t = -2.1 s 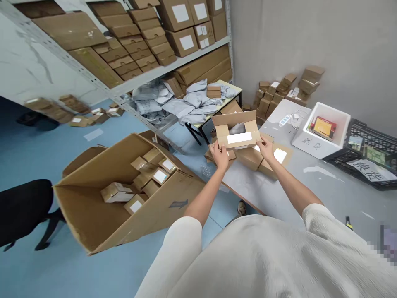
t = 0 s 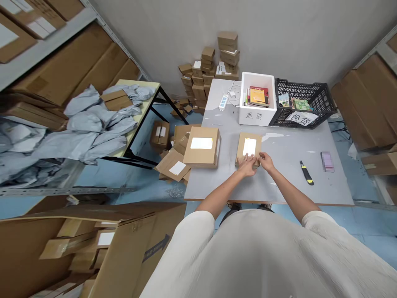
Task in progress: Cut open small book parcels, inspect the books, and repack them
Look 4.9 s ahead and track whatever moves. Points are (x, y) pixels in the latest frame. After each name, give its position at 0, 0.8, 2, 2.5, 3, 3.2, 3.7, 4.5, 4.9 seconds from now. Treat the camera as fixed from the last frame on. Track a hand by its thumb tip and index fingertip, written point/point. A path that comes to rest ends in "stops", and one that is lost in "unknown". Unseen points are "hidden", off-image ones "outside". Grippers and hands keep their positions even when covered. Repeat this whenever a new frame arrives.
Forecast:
small taped cardboard parcel with white label: (249, 149) (292, 157) (289, 164) (291, 164) (295, 165) (297, 160) (292, 164) (297, 163) (293, 158)
left hand: (255, 171)/(258, 159) (291, 175)/(293, 166) (275, 165)/(276, 157) (276, 161)/(270, 149) (280, 160)/(278, 151) (282, 154)/(281, 148) (278, 161)/(273, 155) (281, 160)/(278, 152) (275, 163)/(272, 158)
right hand: (259, 158)/(258, 153) (296, 165)/(296, 161) (299, 171)/(300, 169) (301, 163)/(304, 155) unknown

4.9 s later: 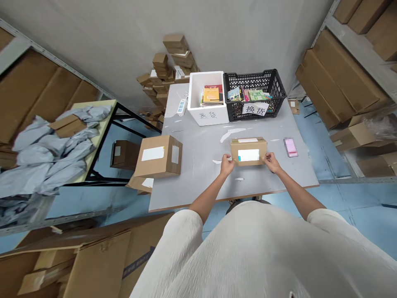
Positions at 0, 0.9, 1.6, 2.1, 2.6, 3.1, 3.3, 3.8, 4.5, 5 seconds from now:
small taped cardboard parcel with white label: (249, 152) (248, 158) (249, 157) (238, 154) (230, 152) (249, 148) (249, 148) (233, 147) (239, 151) (249, 151)
right hand: (263, 158)/(266, 156) (263, 163)/(264, 157) (263, 153)/(262, 150) (260, 146)/(257, 146) (243, 154)/(247, 146) (259, 148)/(261, 141) (260, 145)/(260, 143) (248, 148)/(248, 147) (255, 153)/(257, 152) (267, 165)/(270, 162)

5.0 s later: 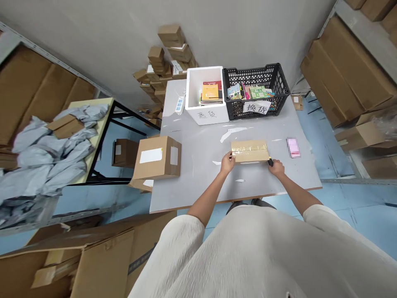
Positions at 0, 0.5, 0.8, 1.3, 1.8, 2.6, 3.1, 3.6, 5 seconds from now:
black and yellow utility knife: (270, 161) (277, 159) (282, 149) (243, 154) (225, 158) (233, 158) (257, 154) (288, 150) (290, 156)
left hand: (234, 157)/(236, 152) (239, 156)/(238, 150) (239, 155)/(238, 150) (241, 155)/(241, 145) (242, 154)/(241, 145) (241, 156)/(242, 146) (240, 157)/(245, 145) (240, 157)/(245, 146) (250, 164)/(254, 154)
right hand: (269, 166)/(271, 163) (274, 168)/(276, 164) (278, 158)/(279, 156) (261, 151)/(258, 147) (256, 150)/(253, 147) (256, 149)/(257, 149) (265, 149)/(265, 150) (285, 148)/(284, 149) (277, 153)/(276, 154)

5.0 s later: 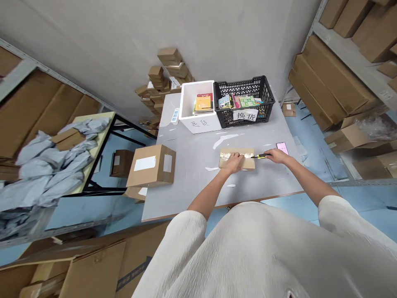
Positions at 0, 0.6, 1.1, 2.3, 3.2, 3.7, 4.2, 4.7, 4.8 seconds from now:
left hand: (241, 169)/(244, 159) (241, 170)/(244, 159) (241, 169)/(245, 158) (243, 161)/(245, 153) (243, 157)/(245, 149) (243, 157)/(245, 149) (243, 157)/(245, 150) (243, 158)/(244, 150) (244, 161)/(244, 151)
right hand: (266, 157)/(265, 159) (264, 163)/(267, 165) (264, 163)/(266, 166) (265, 161)/(267, 162) (264, 166)/(260, 160) (266, 164)/(263, 158) (268, 163)/(264, 156) (271, 157)/(269, 151) (266, 156)/(264, 150)

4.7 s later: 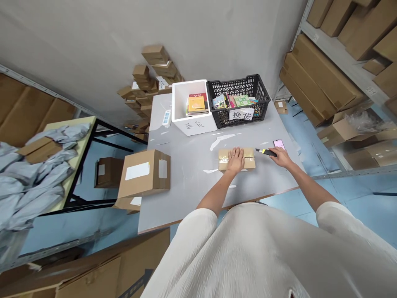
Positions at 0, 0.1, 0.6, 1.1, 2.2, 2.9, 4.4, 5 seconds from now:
small taped cardboard parcel with white label: (237, 159) (238, 159) (237, 160) (236, 158) (231, 155) (228, 163) stops
black and yellow utility knife: (266, 151) (263, 150) (245, 149) (248, 156) (247, 147) (250, 157) (255, 161) (254, 161)
left hand: (243, 158)/(243, 149) (244, 160)/(243, 150) (237, 168)/(238, 159) (226, 164)/(229, 159) (234, 171)/(239, 154) (239, 172)/(240, 162) (235, 161)/(237, 151) (237, 160)/(238, 151)
right hand: (271, 155)/(268, 149) (265, 154)/(263, 148) (247, 154)/(246, 151) (249, 161)/(248, 159) (248, 150)/(249, 151) (253, 159)/(255, 162) (259, 163)/(255, 162) (257, 164)/(253, 158)

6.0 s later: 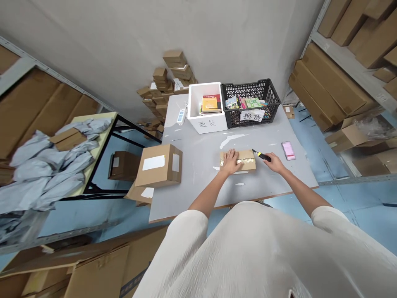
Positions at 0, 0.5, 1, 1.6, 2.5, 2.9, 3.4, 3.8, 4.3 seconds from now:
small taped cardboard parcel with white label: (238, 161) (238, 160) (246, 163) (244, 154) (246, 150) (247, 155) stops
black and yellow utility knife: (262, 156) (257, 157) (265, 150) (262, 156) (266, 150) (268, 152) (250, 153) (243, 155) (242, 154)
left hand: (242, 162)/(240, 153) (234, 170)/(227, 157) (237, 159)/(230, 152) (233, 166)/(230, 158) unknown
right hand: (263, 160)/(263, 155) (256, 161)/(256, 159) (263, 153)/(264, 153) (261, 159)/(262, 158) (264, 151)/(266, 153) (266, 154)/(268, 155) (253, 156)/(251, 153) (243, 157)/(242, 156) (244, 156)/(242, 155)

